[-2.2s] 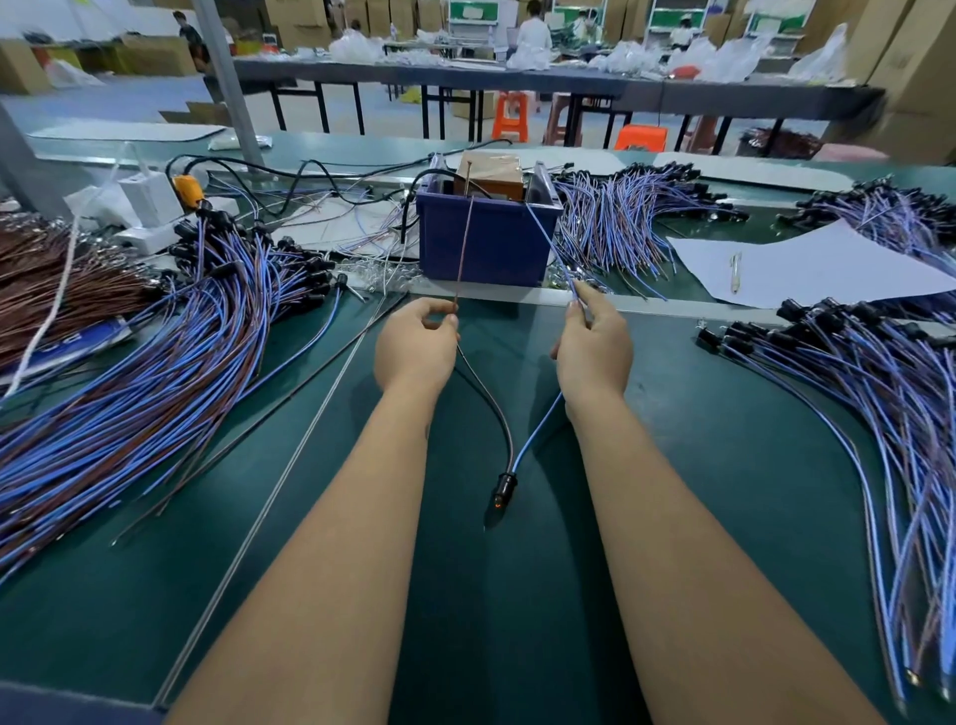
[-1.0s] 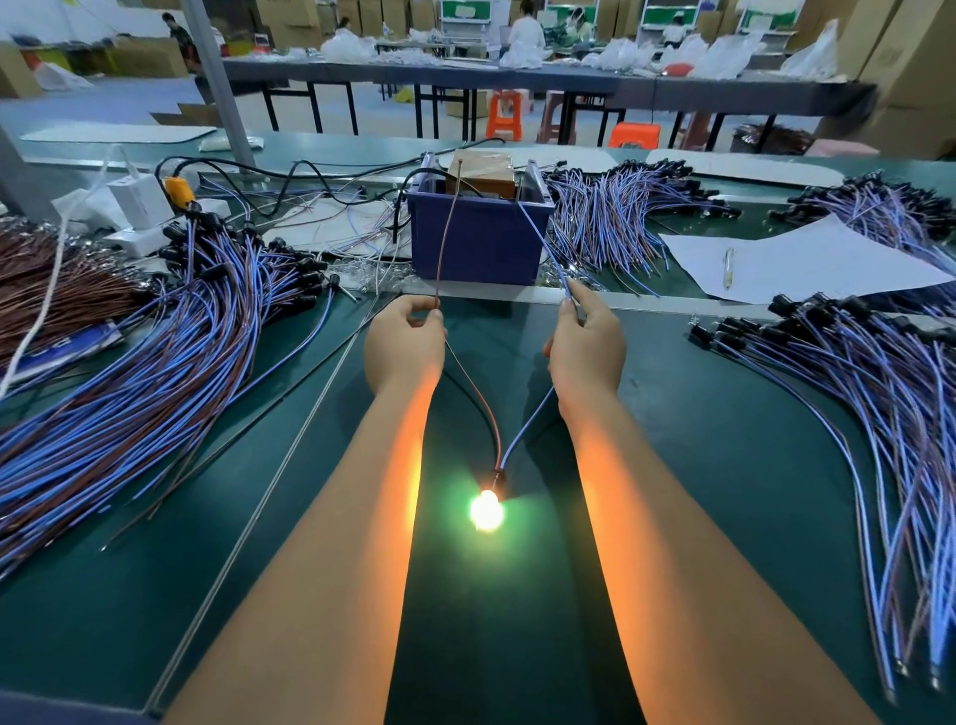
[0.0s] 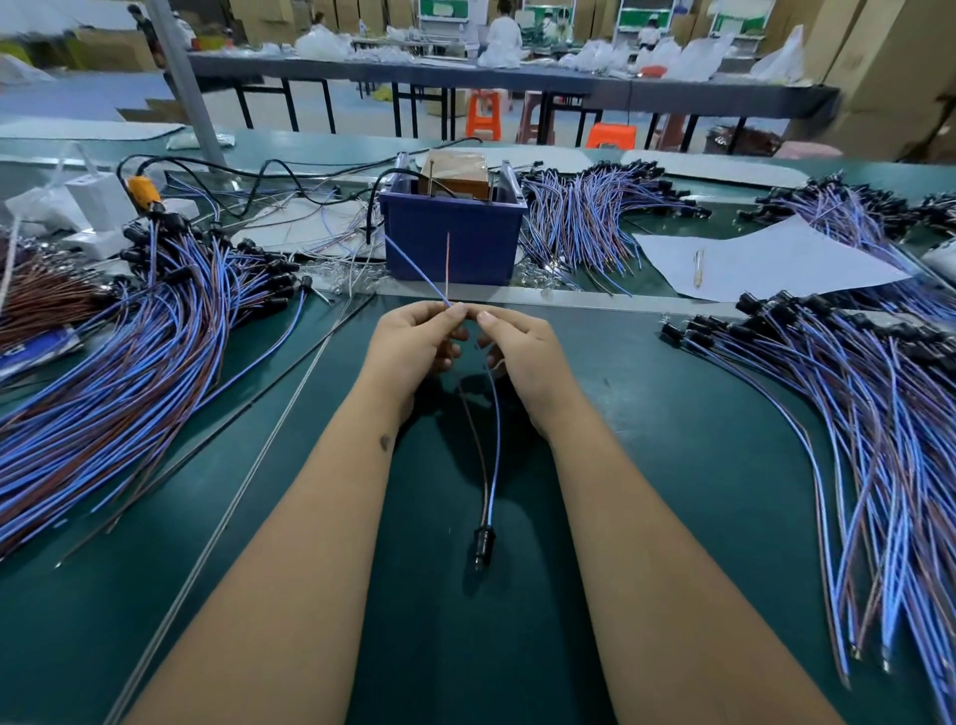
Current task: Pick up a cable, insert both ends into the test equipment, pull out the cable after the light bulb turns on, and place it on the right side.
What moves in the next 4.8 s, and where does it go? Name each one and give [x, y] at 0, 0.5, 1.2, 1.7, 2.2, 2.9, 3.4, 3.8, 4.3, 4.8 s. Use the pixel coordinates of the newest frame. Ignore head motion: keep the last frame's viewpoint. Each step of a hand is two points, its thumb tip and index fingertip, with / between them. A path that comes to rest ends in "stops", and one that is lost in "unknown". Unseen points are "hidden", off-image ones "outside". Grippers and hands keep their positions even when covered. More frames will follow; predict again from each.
blue and brown cable with bulb: [491, 381] [462, 334] [499, 332] [657, 404] [917, 451] hidden hidden hidden hidden hidden
blue and brown cable with bulb: [233, 383] [233, 383] [233, 383] [233, 383] [233, 383] [233, 383] [236, 387] [249, 378] [254, 358] [286, 309]
left hand: [460, 308]/[469, 315] [405, 287]/[408, 298] [469, 341]/[474, 331] [631, 437]/[653, 440] [827, 510]/[925, 495] [472, 363]/[489, 376] [319, 335]/[316, 330] [288, 347]/[289, 331] [282, 325]/[282, 325] [328, 274]/[338, 262]
right hand: [482, 318]/[458, 300] [461, 354]/[452, 305] [573, 299]/[556, 293] [649, 320]/[640, 343] [856, 314]/[848, 310] [501, 334]/[477, 321] [453, 352]/[435, 350] [448, 354]/[432, 353] [449, 355]/[431, 354] [449, 350]/[430, 346]

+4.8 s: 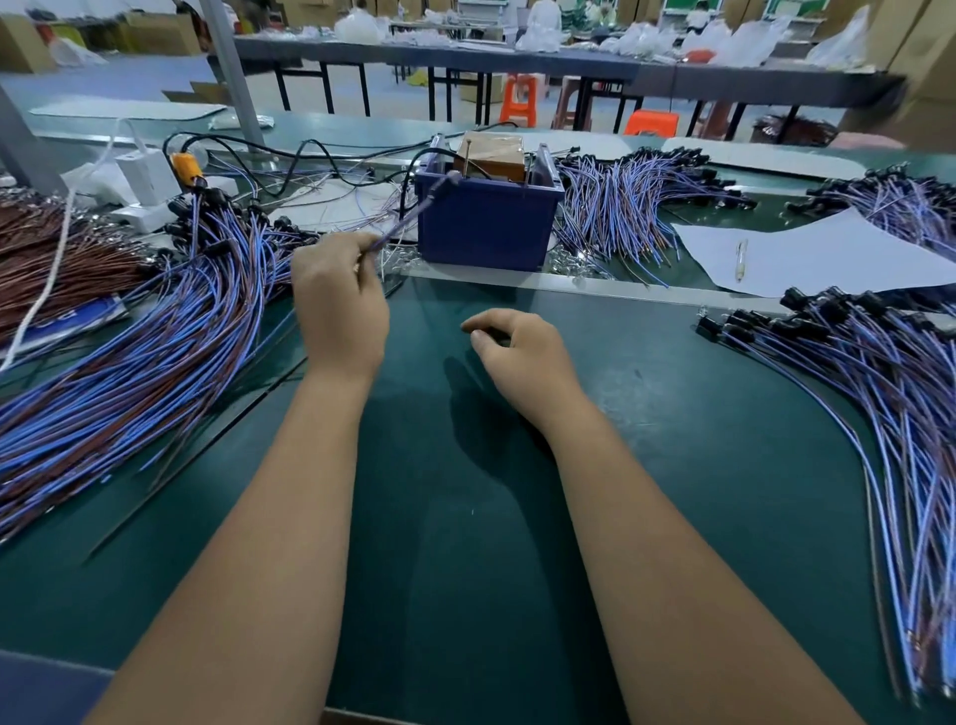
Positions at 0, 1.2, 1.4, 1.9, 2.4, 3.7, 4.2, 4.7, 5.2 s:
blue and brown cable with bulb: [321, 284] [512, 347] [509, 337] [537, 345] [527, 340] [526, 345] [525, 347] [494, 333] [487, 289]
left hand: [362, 252]/[372, 240] [494, 290]/[508, 295] [493, 294]/[494, 292] [469, 301]/[475, 301] [473, 300]/[477, 300] [472, 298]/[476, 297] [474, 299]/[477, 298] [477, 284]/[486, 296] [453, 274]/[447, 285]
right hand: [479, 333]/[460, 329] [497, 314]/[495, 292] [493, 315]/[489, 293] [535, 302]/[529, 291] [518, 305]/[513, 294] [510, 309]/[505, 295] [512, 309]/[506, 296] [501, 330]/[472, 289] [531, 280]/[512, 281]

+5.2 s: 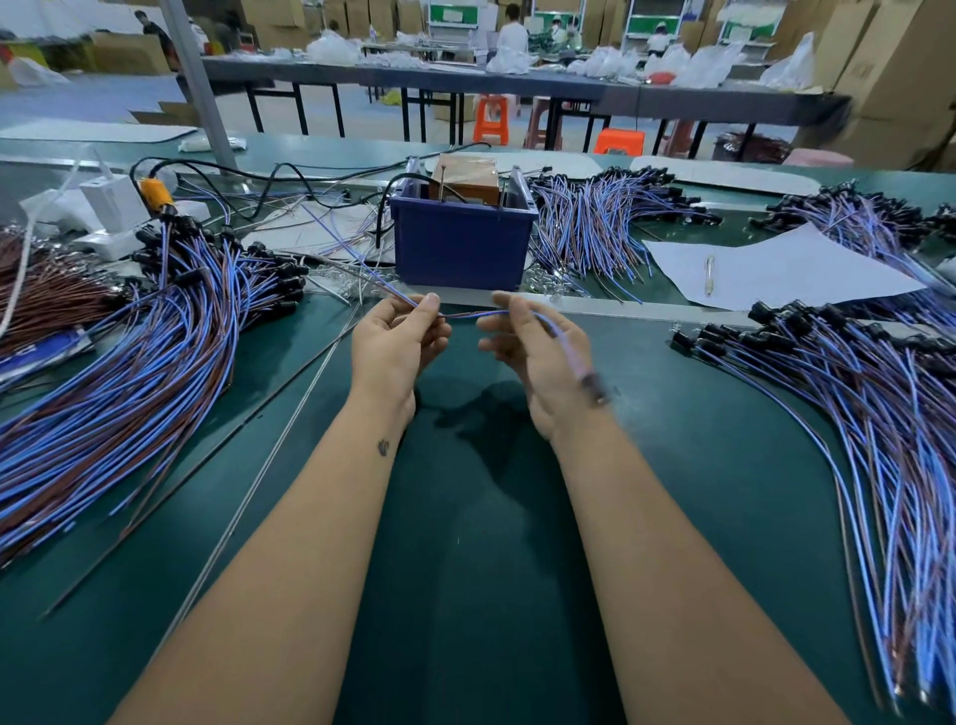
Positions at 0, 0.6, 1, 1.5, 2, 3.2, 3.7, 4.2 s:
blue and brown cable with bulb: [466, 315] [529, 387] [636, 432] [847, 480] hidden hidden hidden hidden
blue and brown cable with bulb: hidden hidden hidden hidden hidden [259, 370] [285, 357] [465, 341]
left hand: [432, 298]/[426, 309] [520, 412]/[529, 411] [631, 452]/[650, 445] [807, 511]/[858, 490] [490, 358]/[520, 345] [312, 339]/[337, 327] [332, 326]/[332, 321] [518, 326]/[548, 321]
right hand: [509, 303]/[491, 303] [564, 323]/[544, 344] [612, 337]/[594, 355] [837, 382]/[828, 376] [523, 360]/[541, 325] [471, 364]/[467, 357] [471, 363]/[466, 357] [500, 343]/[484, 337]

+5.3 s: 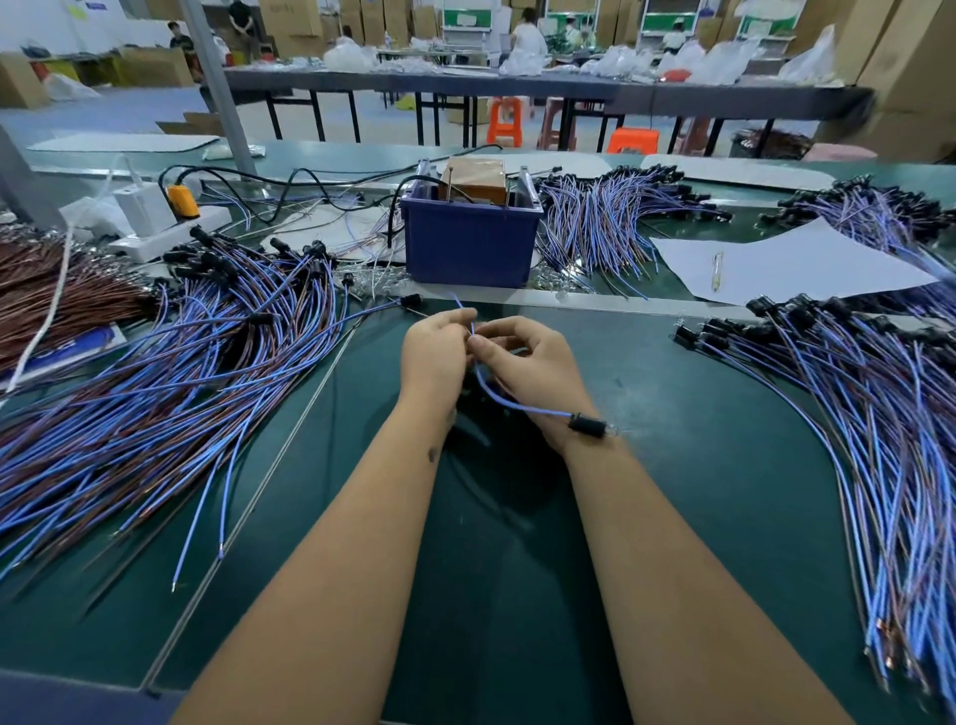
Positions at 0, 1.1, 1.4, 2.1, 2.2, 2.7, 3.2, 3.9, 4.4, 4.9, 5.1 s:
blue and brown cable with bulb: [478, 366] [501, 384] [507, 389] [524, 359] stops
left hand: [458, 343]/[475, 320] [492, 351]/[519, 294] [501, 343]/[515, 326] [445, 312]/[452, 297] [450, 311]/[455, 296] [452, 309]/[457, 293] [442, 309]/[446, 295] [433, 312]/[439, 300] [433, 310]/[439, 299] [436, 311]/[442, 300] [478, 320]/[487, 310]
right hand: [465, 342]/[472, 337] [523, 323]/[521, 332] [512, 336]/[508, 341] [530, 313]/[520, 318] [525, 314]/[515, 320] [515, 315]/[507, 318] [527, 314]/[518, 316] [531, 313]/[521, 315] [532, 312]/[522, 313] [532, 312]/[521, 312] [523, 311]/[516, 311]

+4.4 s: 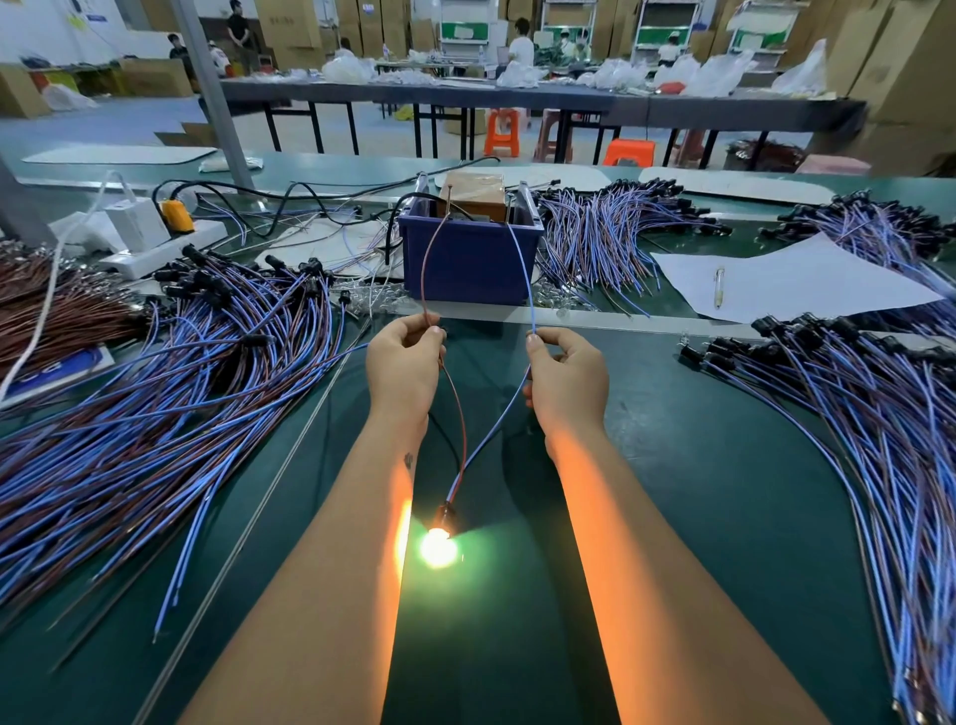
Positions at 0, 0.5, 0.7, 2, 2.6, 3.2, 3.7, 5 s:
blue and brown cable with bulb: [526, 378] [525, 381] [522, 381] [476, 347] [495, 324] [513, 327] [557, 397] hidden
left hand: [432, 330]/[438, 319] [435, 332]/[440, 320] [478, 341]/[488, 331] [449, 315]/[444, 319] [418, 314]/[411, 321] [417, 320]/[438, 322] [519, 350]/[529, 368] [624, 404]/[662, 409]
right hand: [533, 333]/[524, 334] [533, 333]/[522, 333] [524, 332]/[517, 332] [448, 376]/[456, 321] [559, 305]/[532, 300] [596, 317]/[585, 310] [606, 327]/[578, 346] [722, 337]/[714, 316]

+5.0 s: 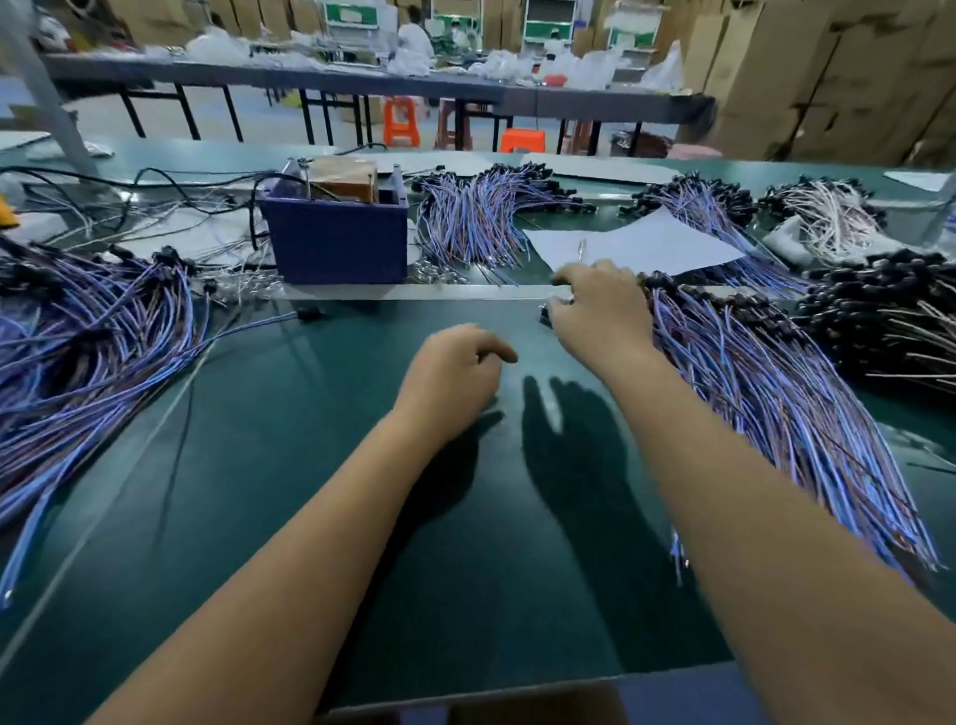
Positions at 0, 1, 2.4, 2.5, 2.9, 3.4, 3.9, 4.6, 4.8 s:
blue and brown cable with bulb: [149, 377] [189, 321] [378, 355] [367, 359] [352, 359] [366, 366] [373, 364] [394, 345] [398, 344]
left hand: [479, 359]/[512, 360] [255, 297]/[283, 287] [343, 311]/[359, 318] [346, 322]/[356, 316] [355, 333]/[349, 310] [357, 346]/[360, 317] [361, 343]/[362, 315] [309, 308]/[309, 289] [313, 309]/[315, 290]
right hand: [558, 293]/[554, 277] [394, 331]/[363, 320] [372, 344]/[365, 336] [359, 351]/[356, 344] [368, 319]/[367, 330] [357, 324]/[349, 333] [374, 317]/[366, 333] [412, 302]/[398, 301] [417, 302]/[404, 299]

